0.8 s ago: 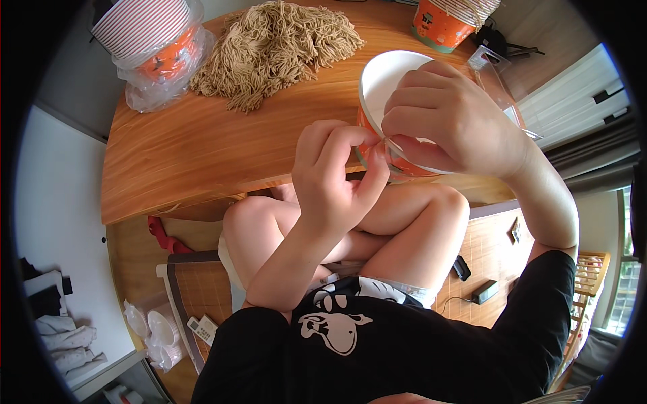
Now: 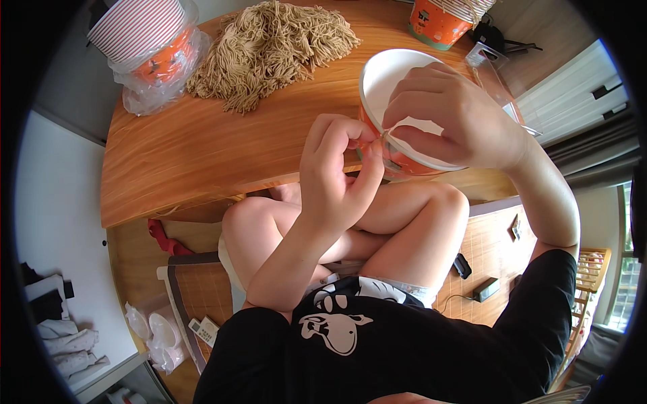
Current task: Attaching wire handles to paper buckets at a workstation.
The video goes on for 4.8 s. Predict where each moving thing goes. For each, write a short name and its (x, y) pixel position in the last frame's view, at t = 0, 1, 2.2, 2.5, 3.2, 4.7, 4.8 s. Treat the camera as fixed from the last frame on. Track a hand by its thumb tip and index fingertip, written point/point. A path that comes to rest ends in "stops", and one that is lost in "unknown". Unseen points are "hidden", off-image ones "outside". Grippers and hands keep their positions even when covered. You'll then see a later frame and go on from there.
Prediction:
orange paper bucket with white interior: (409, 109) (418, 128) (418, 126) (418, 124) (423, 106) (425, 74) (424, 69)
tan twine handle: (387, 136) (426, 185) (426, 186) (428, 184) (462, 109) (452, 57) (455, 58)
left hand: (375, 146)/(367, 141) (379, 145)/(370, 136) (379, 153)/(368, 141) (380, 151)/(371, 140) (384, 146)/(382, 145) (433, 133)/(455, 119) (429, 131)/(451, 123)
right hand: (404, 135)/(397, 123) (401, 138)/(398, 128) (416, 135)/(413, 128) (419, 132)/(414, 123) (427, 177)/(415, 151) (443, 139)/(453, 132) (445, 141)/(458, 134)

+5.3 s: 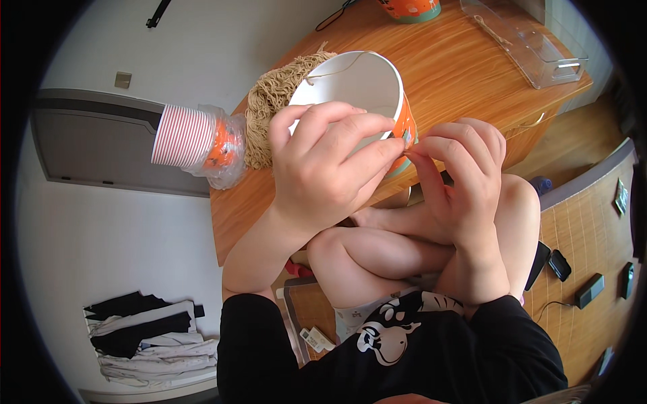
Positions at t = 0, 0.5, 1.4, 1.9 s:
left hand: (382, 149)/(392, 147) (377, 156)/(379, 150) (355, 144)/(345, 139) (331, 156)/(329, 150)
right hand: (419, 156)/(421, 149) (406, 159)/(409, 144) (389, 123)/(387, 120) (385, 129)/(386, 123)

